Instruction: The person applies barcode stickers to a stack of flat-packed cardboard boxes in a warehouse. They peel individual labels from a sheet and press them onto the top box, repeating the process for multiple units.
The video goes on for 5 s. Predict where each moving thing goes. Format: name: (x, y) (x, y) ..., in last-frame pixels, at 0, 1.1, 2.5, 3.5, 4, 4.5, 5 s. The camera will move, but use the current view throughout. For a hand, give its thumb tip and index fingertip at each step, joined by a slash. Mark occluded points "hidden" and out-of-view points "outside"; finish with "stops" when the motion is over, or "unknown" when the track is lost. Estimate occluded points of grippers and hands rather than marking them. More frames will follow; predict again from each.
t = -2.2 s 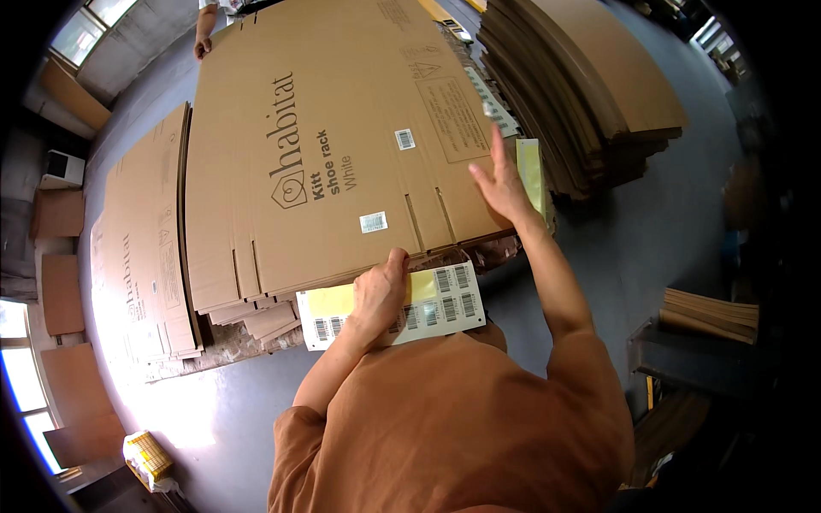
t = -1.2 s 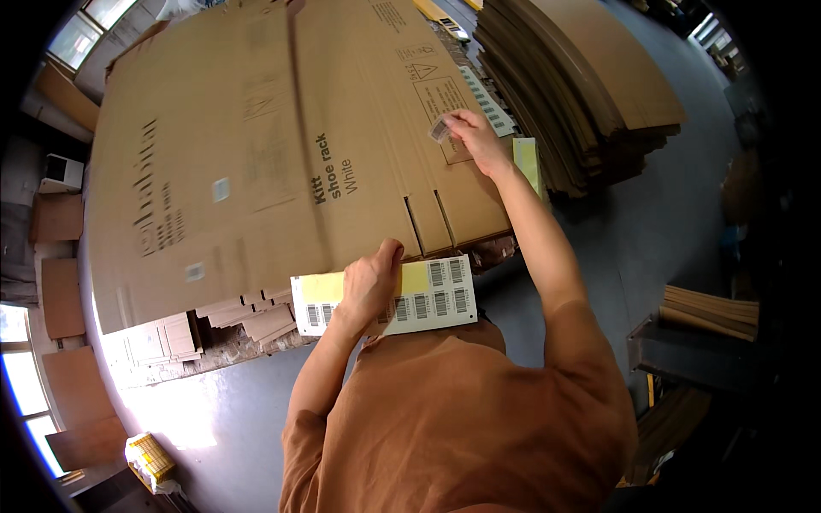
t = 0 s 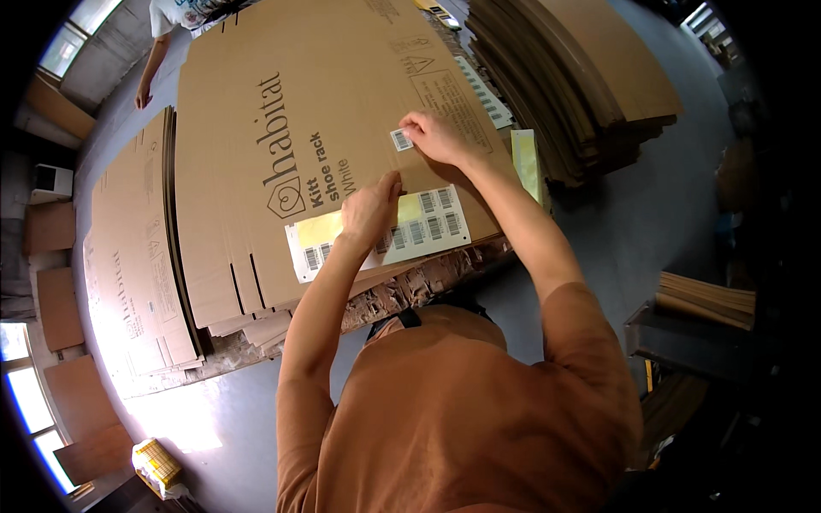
barcode label sheet with yellow backing: (378, 233) (372, 274) (362, 270) (407, 279) (400, 300) (373, 288) (370, 269)
white barcode sticker: hidden hidden (353, 206) (307, 239) (267, 269) hidden hidden
white barcode sticker: hidden hidden hidden hidden (480, 279) (446, 257) (430, 235)
left hand: (400, 185)/(392, 180) (393, 224)/(380, 235) (352, 229)/(352, 207) (425, 231)/(429, 204) (442, 250)/(448, 232) (409, 238)/(413, 221) (403, 216)/(404, 200)
right hand: (404, 130)/(405, 129) (427, 239)/(422, 234) (366, 193)/(384, 177) (441, 270)/(445, 251) (461, 278)/(462, 262) (443, 251)/(441, 240) (431, 233)/(429, 223)

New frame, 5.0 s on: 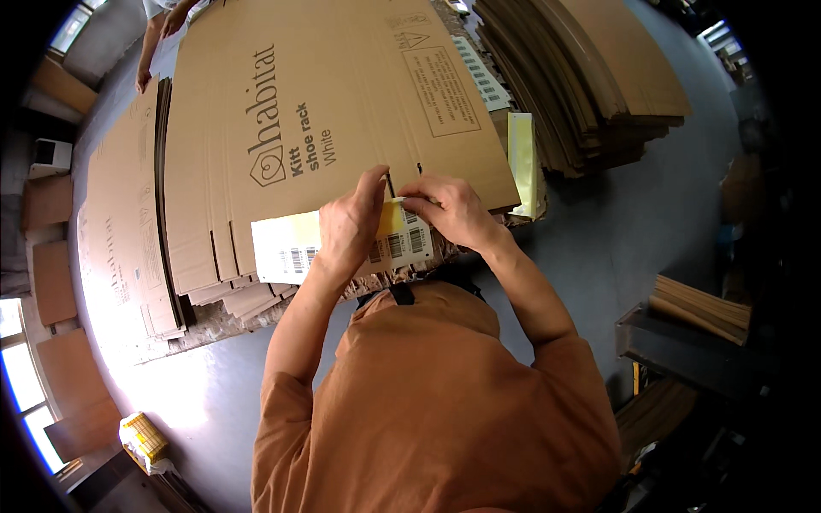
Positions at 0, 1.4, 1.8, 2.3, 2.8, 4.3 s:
barcode label sheet with yellow backing: (343, 240) (344, 200) (345, 201) (339, 193) (348, 186) (454, 252)
white barcode sticker: (403, 205) (383, 110) stops
left hand: (380, 187)/(382, 171) (398, 145)/(390, 119) (388, 143)/(383, 133) (313, 145)/(298, 132) (287, 224)/(263, 177) (386, 205)/(386, 211)
right hand: (409, 206)/(406, 196) (381, 115)/(385, 107) (401, 107)/(405, 89) (405, 179)/(395, 149) (430, 166)/(425, 141) (461, 110)/(457, 113)

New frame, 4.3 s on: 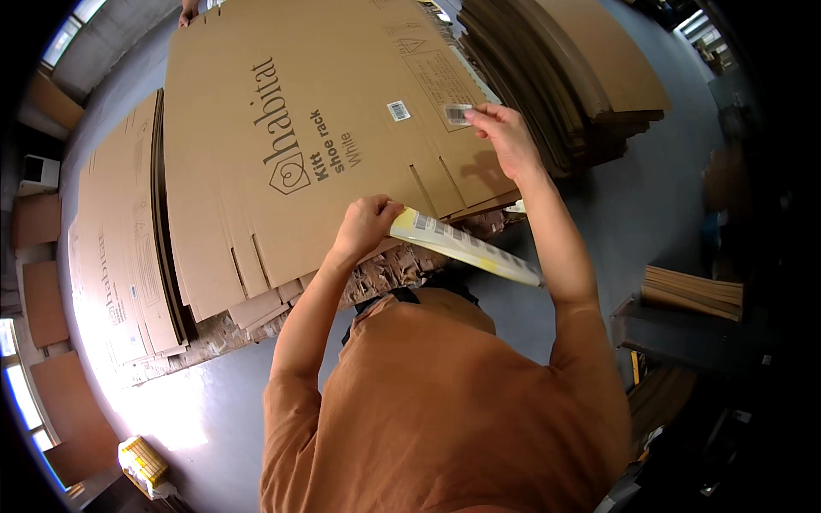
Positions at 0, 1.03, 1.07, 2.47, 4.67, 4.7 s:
barcode label sheet with yellow backing: (464, 246) (396, 260) (395, 260) (448, 453) (275, 468) (276, 466)
white barcode sticker: (458, 114) (360, 197) (361, 196) (136, 338) stops
left hand: (398, 205)/(396, 211) (375, 233)/(371, 224) (373, 232)/(369, 223) (471, 444)/(475, 440) (272, 473)/(270, 469) (273, 472)/(271, 468)
right hand: (468, 113)/(463, 116) (371, 196)/(386, 187) (371, 193)/(392, 176) (460, 478)/(450, 472) (263, 454)/(269, 445) (267, 452)/(274, 443)

